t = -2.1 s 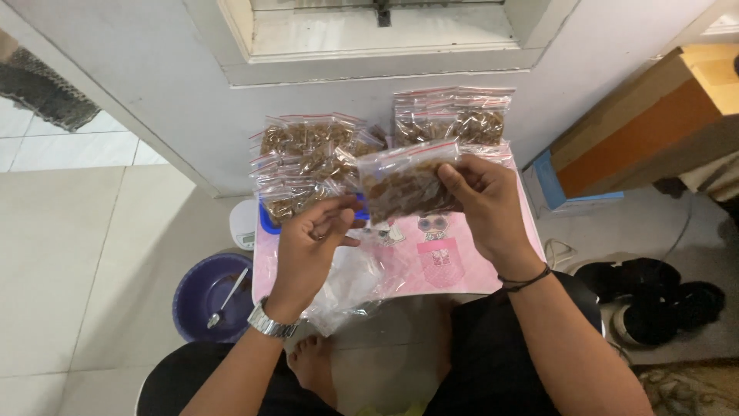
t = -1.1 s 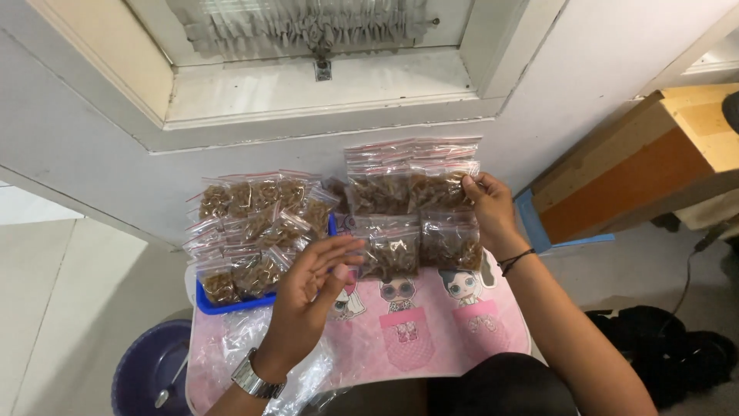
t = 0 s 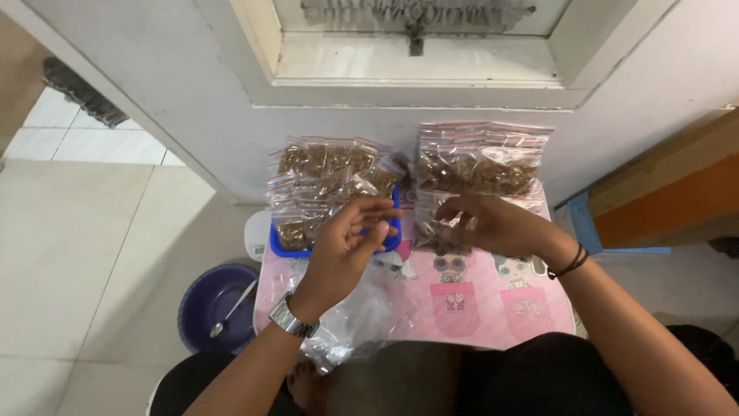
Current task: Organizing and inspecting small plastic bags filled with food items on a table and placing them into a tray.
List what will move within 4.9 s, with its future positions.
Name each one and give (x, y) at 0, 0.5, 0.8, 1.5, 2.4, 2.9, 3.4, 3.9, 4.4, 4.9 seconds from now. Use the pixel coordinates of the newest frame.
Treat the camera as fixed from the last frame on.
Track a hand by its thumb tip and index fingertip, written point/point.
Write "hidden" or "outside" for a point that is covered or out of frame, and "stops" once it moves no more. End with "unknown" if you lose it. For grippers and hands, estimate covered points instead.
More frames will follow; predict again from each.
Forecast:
clear zip bag: hidden hidden hidden (405, 277) (370, 246) (354, 234) (343, 226) (382, 263) (368, 260) (364, 254)
left hand: (387, 225)/(392, 205) (339, 254)/(349, 237) (334, 267)/(344, 252) (377, 285)/(373, 233) (340, 253)/(337, 255) (344, 247)/(331, 257) (389, 294)/(369, 268) (375, 274)/(367, 245) (365, 270)/(357, 265) (370, 288)/(351, 271)
right hand: (449, 234)/(440, 216) (358, 316)/(361, 289) (362, 304)/(370, 294) (395, 260)/(390, 260) (403, 260)/(388, 226) (382, 244)/(387, 269) (379, 248)/(368, 243) (396, 257)/(382, 251) (385, 244)/(380, 253) (387, 244)/(385, 255)

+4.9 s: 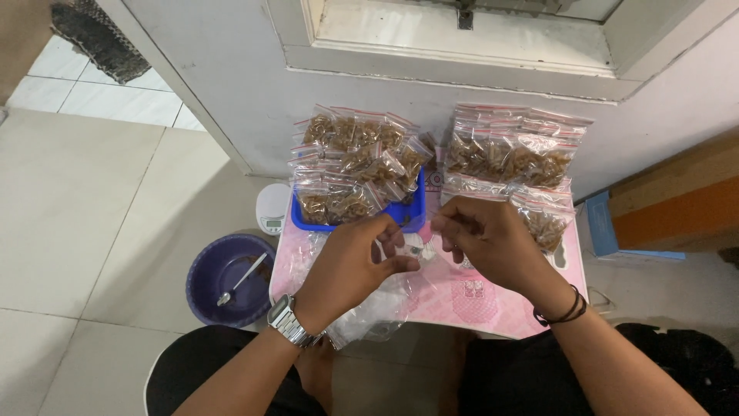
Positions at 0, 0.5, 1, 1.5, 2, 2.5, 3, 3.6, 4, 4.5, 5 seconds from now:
clear zip bag: (416, 231) (399, 221) (374, 215) (366, 214) (383, 218) (411, 246) (421, 287) (418, 307) (428, 325) (434, 329) (441, 334)
small packet of brown food: hidden hidden (389, 169) (386, 172) (439, 170) (484, 232) (514, 249) (485, 240) (465, 263) (476, 236) (460, 266)
left hand: (422, 266)/(401, 247) (389, 252)/(369, 242) (348, 242)/(336, 240) (350, 248)/(337, 242) (364, 252)/(350, 242) (412, 263)/(403, 251) (438, 304)/(428, 285) (441, 300)/(446, 270) (446, 300)/(450, 276) (450, 300)/(456, 274) (455, 294)/(455, 266)
right hand: (441, 223)/(436, 235) (440, 201)/(432, 216) (411, 200)/(394, 185) (397, 189)/(393, 185) (453, 171)/(448, 158) (501, 223)/(495, 219) (528, 237)/(513, 229) (514, 235)/(499, 219) (487, 245)/(472, 241) (508, 225)/(500, 224) (492, 245)/(482, 246)

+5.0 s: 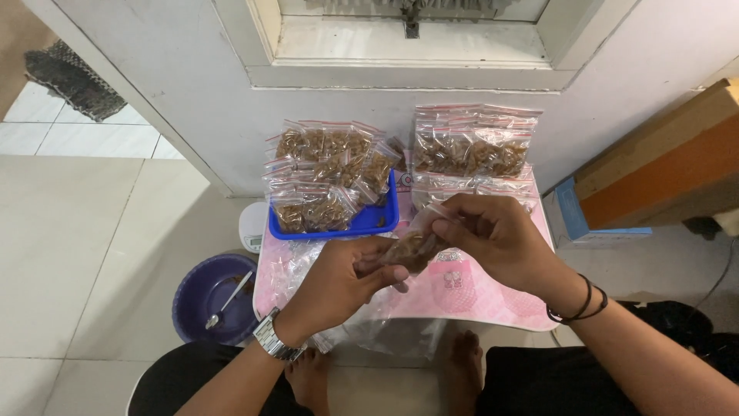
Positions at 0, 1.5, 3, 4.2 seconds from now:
clear zip bag: (404, 310) (460, 301) (413, 242) (385, 220)
small packet of brown food: (416, 245) (446, 284) (403, 229) (370, 212)
left hand: (411, 269)/(413, 247) (462, 247)/(456, 225) (412, 258)/(412, 232) (396, 240)/(395, 227)
right hand: (444, 223)/(436, 225) (452, 269)/(457, 261) (433, 216)/(423, 204) (389, 195)/(377, 192)

